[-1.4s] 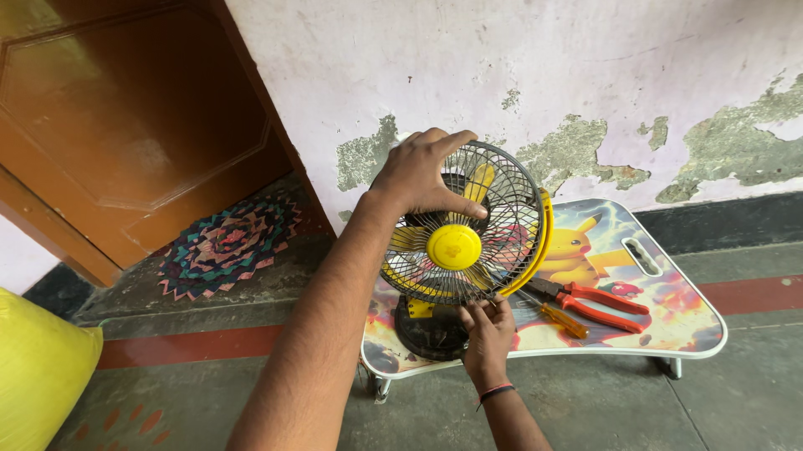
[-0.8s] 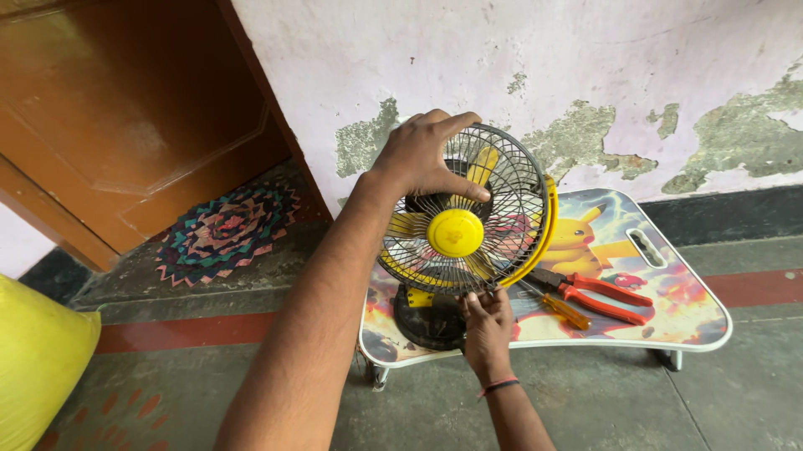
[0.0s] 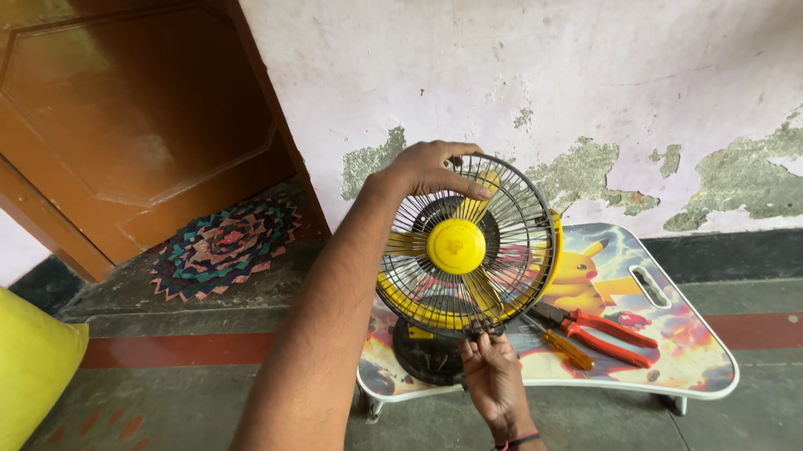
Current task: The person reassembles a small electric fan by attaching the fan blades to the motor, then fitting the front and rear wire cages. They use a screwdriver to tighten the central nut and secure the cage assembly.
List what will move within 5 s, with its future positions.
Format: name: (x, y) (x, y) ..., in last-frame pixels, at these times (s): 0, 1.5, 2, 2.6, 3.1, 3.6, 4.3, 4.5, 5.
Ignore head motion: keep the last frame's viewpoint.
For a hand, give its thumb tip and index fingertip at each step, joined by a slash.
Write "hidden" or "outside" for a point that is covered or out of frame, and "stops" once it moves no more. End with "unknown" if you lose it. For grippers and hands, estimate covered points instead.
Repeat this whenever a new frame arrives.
left hand: (482, 201)/(475, 151) (481, 170)/(436, 162) (464, 163)/(427, 171) (464, 163)/(429, 170) unknown
right hand: (486, 335)/(484, 320) (504, 312)/(521, 297) (536, 295)/(553, 279) (531, 289)/(536, 286) (534, 294)/(534, 288) (536, 297)/(539, 287) (573, 255)/(558, 255) (572, 255)/(559, 250) (559, 264)/(548, 248)

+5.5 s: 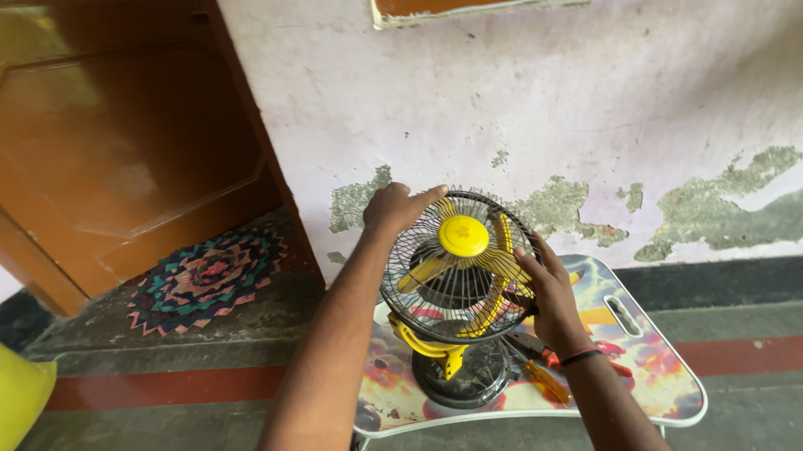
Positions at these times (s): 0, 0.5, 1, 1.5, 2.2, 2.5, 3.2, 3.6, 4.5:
small yellow and black table fan: (459, 287) (450, 279) (459, 279) (453, 279) (457, 280) (462, 281) (462, 283) (446, 284) (441, 299)
left hand: (444, 193)/(407, 209) (392, 315)/(386, 290) (398, 290)/(397, 283) (408, 301)/(382, 281) (378, 215)/(394, 217) (386, 224)/(391, 213) (380, 214)/(387, 211) (383, 221)/(370, 222) (436, 352)/(445, 344)
right hand: (522, 253)/(531, 235) (523, 253)/(528, 234) (529, 253)/(529, 236) (527, 253)/(532, 239) (543, 246)/(535, 243) (542, 236)/(528, 231) (541, 240)/(535, 232) (517, 270)/(537, 257) (519, 285)/(539, 263)

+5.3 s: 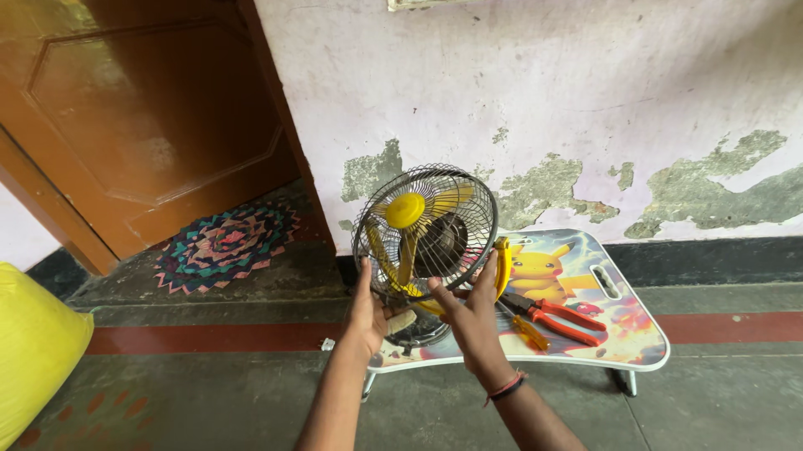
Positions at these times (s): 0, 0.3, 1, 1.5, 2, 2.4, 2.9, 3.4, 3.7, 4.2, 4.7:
yellow-handled screwdriver: (517, 322) (517, 322) (522, 321) (518, 317) (578, 286) (537, 258) (524, 230) (505, 196) (500, 184) (467, 172) (521, 183)
left hand: (367, 261)/(397, 277) (364, 265)/(390, 274) (374, 304)/(392, 306) (346, 304)/(360, 303) (345, 210)/(347, 216) (366, 212)/(377, 213) (363, 226)/(370, 228) (367, 267)/(352, 256) (396, 297)/(354, 264) (421, 326)/(365, 279) (395, 307)/(357, 268)
right hand: (434, 283)/(494, 252) (436, 297)/(491, 256) (535, 342)/(542, 323) (530, 326)/(539, 334) (542, 305)/(524, 306) (502, 282)/(498, 271) (514, 256)/(513, 239) (512, 209)/(500, 203) (505, 196)/(495, 191) (475, 181)/(467, 176) (524, 198)/(518, 192)

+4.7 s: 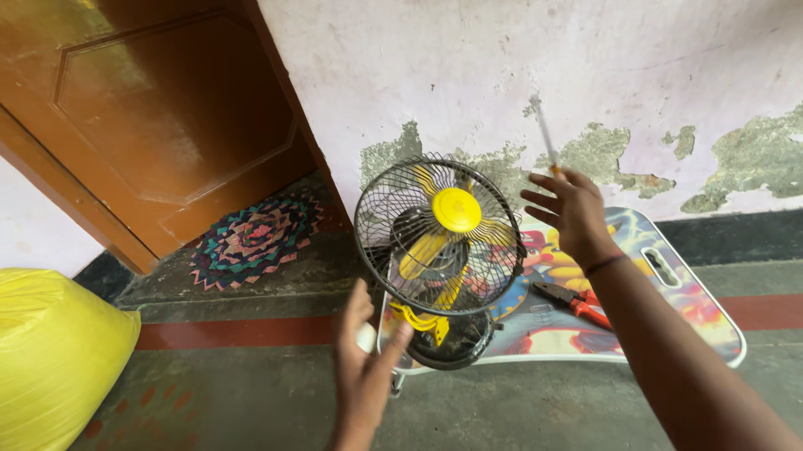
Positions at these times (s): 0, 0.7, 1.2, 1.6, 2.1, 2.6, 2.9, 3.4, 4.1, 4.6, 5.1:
yellow-handled screwdriver: (552, 157) (561, 331) (572, 321) (551, 252) (523, 218) (506, 189) (504, 178) (562, 207) (571, 320) (561, 311) (581, 286)
left hand: (406, 322)/(363, 277) (523, 287)/(522, 256) (510, 285)/(511, 247) (468, 201)/(451, 149) (416, 191)/(389, 157) (392, 198)/(365, 177) (392, 196)/(363, 178) (403, 192)/(378, 169) (479, 185)/(465, 134) (517, 219)/(524, 191) (514, 204)/(506, 194)
right hand: (555, 177)/(549, 169) (568, 370)/(566, 343) (549, 350)/(543, 335) (531, 269)/(526, 257) (511, 238)/(508, 233) (498, 211)/(495, 211) (499, 197)/(495, 199) (556, 220)/(547, 217) (568, 365)/(578, 330) (561, 356)/(569, 325) (587, 319)/(589, 301)

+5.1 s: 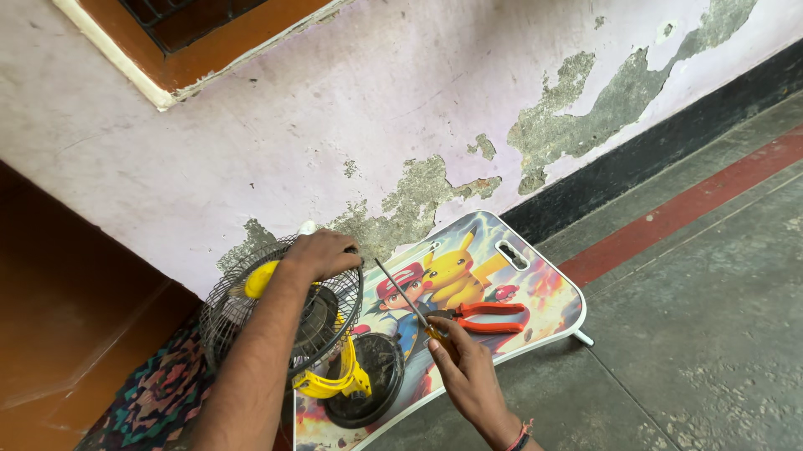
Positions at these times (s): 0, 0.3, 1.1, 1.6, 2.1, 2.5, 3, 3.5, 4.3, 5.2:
small yellow and black table fan: (305, 330) (306, 331) (307, 330) (310, 329) (303, 331) (293, 329) stops
yellow-handled screwdriver: (419, 314) (420, 317) (413, 311) (406, 312) (398, 312) (391, 310) (394, 306) (404, 307) stops
left hand: (356, 261)/(351, 253) (352, 257)/(354, 247) (356, 260)/(356, 249) (357, 255)/(352, 257) (364, 271)/(341, 264) (347, 266)/(350, 265) (344, 270)/(348, 268) (347, 275)/(348, 266) (374, 299)/(349, 267) (376, 300)/(349, 267)
right hand: (432, 342)/(433, 323) (434, 344)/(432, 321) (431, 340)/(419, 315) (417, 323)/(411, 321) (416, 315)/(408, 321) (404, 326)/(402, 318) (412, 330)/(407, 308) (422, 338)/(422, 317) (425, 314)/(420, 308) (411, 338)/(418, 313)

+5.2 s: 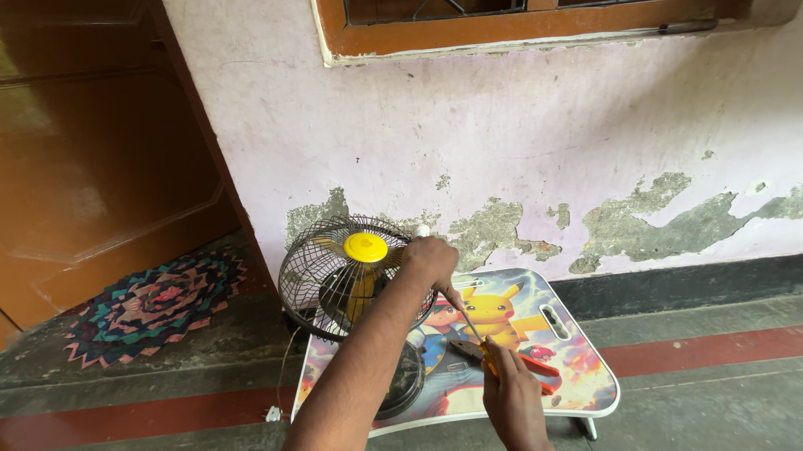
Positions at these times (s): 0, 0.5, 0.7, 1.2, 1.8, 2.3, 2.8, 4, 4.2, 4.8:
small yellow and black table fan: (363, 304) (361, 304) (361, 304) (369, 303) (384, 302) stops
yellow-handled screwdriver: (477, 335) (477, 330) (476, 333) (506, 355) (472, 242) (459, 234) stops
left hand: (457, 315)/(434, 274) (455, 313)/(433, 271) (456, 315)/(432, 273) (473, 287)/(442, 271) (290, 252)/(297, 257) (306, 253)/(309, 257) (309, 250)/(309, 253) (314, 264)/(313, 260) (317, 275)/(317, 259) (303, 276)/(306, 267)
right hand: (480, 363)/(492, 343) (489, 354)/(495, 343) (492, 347)/(485, 348) (492, 366)/(491, 369) (460, 251)/(453, 243) (448, 245)/(438, 240) (452, 249)/(442, 246) (456, 249)/(445, 245) (454, 248)/(445, 247) (449, 250)/(441, 247)

